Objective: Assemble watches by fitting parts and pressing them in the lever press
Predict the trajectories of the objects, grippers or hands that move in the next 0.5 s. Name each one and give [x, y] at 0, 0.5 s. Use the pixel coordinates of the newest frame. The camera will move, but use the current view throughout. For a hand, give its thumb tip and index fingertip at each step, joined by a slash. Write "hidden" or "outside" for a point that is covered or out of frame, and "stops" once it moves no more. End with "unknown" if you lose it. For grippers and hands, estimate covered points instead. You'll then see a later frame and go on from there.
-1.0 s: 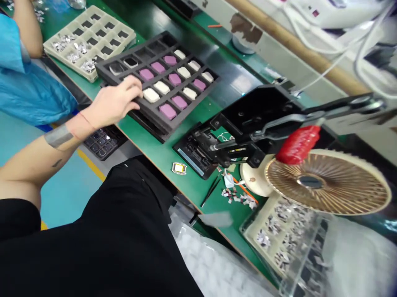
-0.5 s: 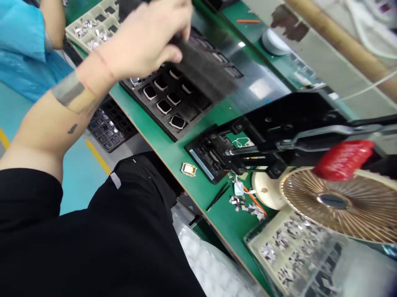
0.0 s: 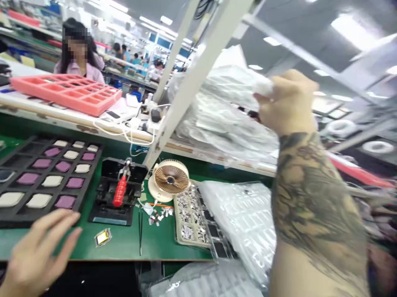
left hand: [67, 237]/[72, 217] [244, 180]/[256, 151]
right hand: [251, 85]/[265, 96] [255, 100]/[249, 104]

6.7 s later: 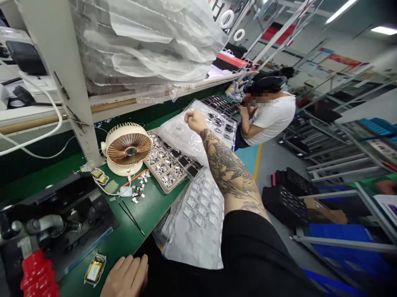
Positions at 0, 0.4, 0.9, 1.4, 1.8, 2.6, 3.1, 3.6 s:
cream watch body: [95, 269] [95, 265] [94, 261] [87, 282] [102, 254] [98, 257] [99, 251] [91, 252]
cream watch back cover: hidden hidden hidden hidden hidden [118, 206] [102, 236] [88, 252]
left hand: [139, 260]/[148, 256] [93, 281]/[101, 270] [99, 267]/[85, 257] [93, 276]/[92, 263] [105, 258]/[100, 250] [101, 260]/[96, 245] [99, 258]/[93, 240] [96, 260]/[89, 237]
right hand: [184, 118]/[184, 122] [186, 118]/[182, 128] [179, 120]/[188, 132] [175, 131]/[185, 134] [178, 128]/[185, 132] [129, 223]/[117, 213] [111, 232]/[96, 240] [100, 254]/[75, 260]

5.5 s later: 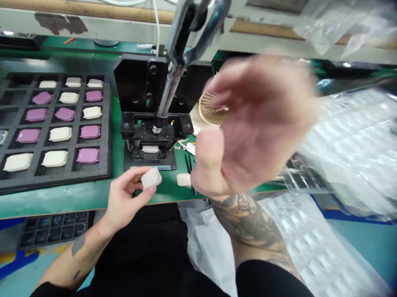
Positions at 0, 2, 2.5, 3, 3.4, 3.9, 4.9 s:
cream watch body: [151, 178] [10, 116] hidden hidden hidden hidden hidden
cream watch back cover: [151, 177] [9, 115] hidden hidden hidden hidden hidden
cream watch body: hidden hidden hidden [153, 185] [169, 175] stops
black tweezers: [189, 169] [189, 169] [189, 169] [187, 164] [235, 182] [203, 178] [206, 183]
left hand: [155, 186]/[151, 170] [4, 111]/outside unknown

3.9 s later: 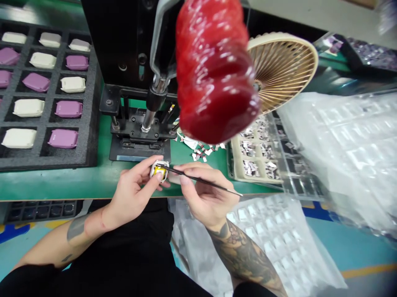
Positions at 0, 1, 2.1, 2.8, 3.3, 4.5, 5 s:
cream watch body: [159, 171] [160, 171] [155, 169] [162, 177] [156, 178] [156, 173] [160, 179]
black tweezers: [198, 179] [201, 187] [202, 176] outside [224, 171] [216, 177] [216, 177]
tiny watch component: hidden hidden hidden hidden hidden [247, 140] [201, 168]
left hand: [163, 175]/[163, 157] [165, 176]/[165, 155] [162, 172]/[160, 153] [164, 178]/[159, 154] [159, 182]/[159, 172] [160, 176]/[154, 163] [164, 183]/[165, 180]
right hand: [180, 176]/[185, 172] [184, 179]/[184, 178] [190, 174]/[195, 169] outside [224, 172]/[215, 163] [256, 146]/[245, 139] [200, 166]/[197, 165]

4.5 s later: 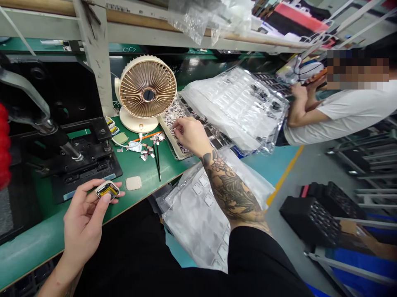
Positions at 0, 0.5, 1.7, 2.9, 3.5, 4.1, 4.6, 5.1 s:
cream watch back cover: [133, 183] [133, 183] [133, 183] [133, 169] [108, 179] [106, 186] [108, 189] [99, 185]
press lever with red handle: [4, 147] [4, 147] [4, 147] [4, 147] [4, 147] [4, 147] [4, 147] [62, 133]
cream watch body: [107, 191] [113, 194] [103, 193] [104, 188] [111, 191] [106, 190] [107, 192] [98, 188]
tiny watch component: [173, 128] [136, 168] hidden hidden hidden hidden hidden hidden
left hand: [110, 192]/[104, 182] [117, 195]/[119, 192] [108, 194]/[110, 197] [110, 192]/[104, 173] [116, 198]/[114, 179] [105, 194]/[106, 175] [104, 194]/[109, 185] [92, 189]/[96, 173]
right hand: [179, 130]/[172, 128] [134, 167]/[133, 167] [128, 202]/[123, 174] [134, 171]/[122, 170] [117, 186]/[95, 178] [115, 190]/[105, 175] [112, 189]/[109, 188] unknown

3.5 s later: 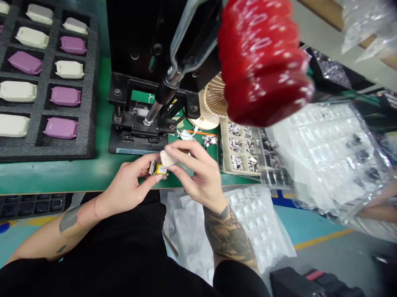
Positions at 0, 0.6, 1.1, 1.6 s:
cream watch back cover: [167, 158] [158, 161] [159, 165] [154, 158]
press lever with red handle: [262, 59] [262, 59] [262, 59] [198, 94]
cream watch body: [159, 168] [158, 166] [159, 168] [153, 160]
left hand: [161, 177]/[165, 159] [157, 169]/[163, 151] [158, 168]/[162, 163] [155, 159]/[153, 145]
right hand: [170, 167]/[163, 151] [165, 170]/[166, 152] [166, 168]/[164, 166] unknown

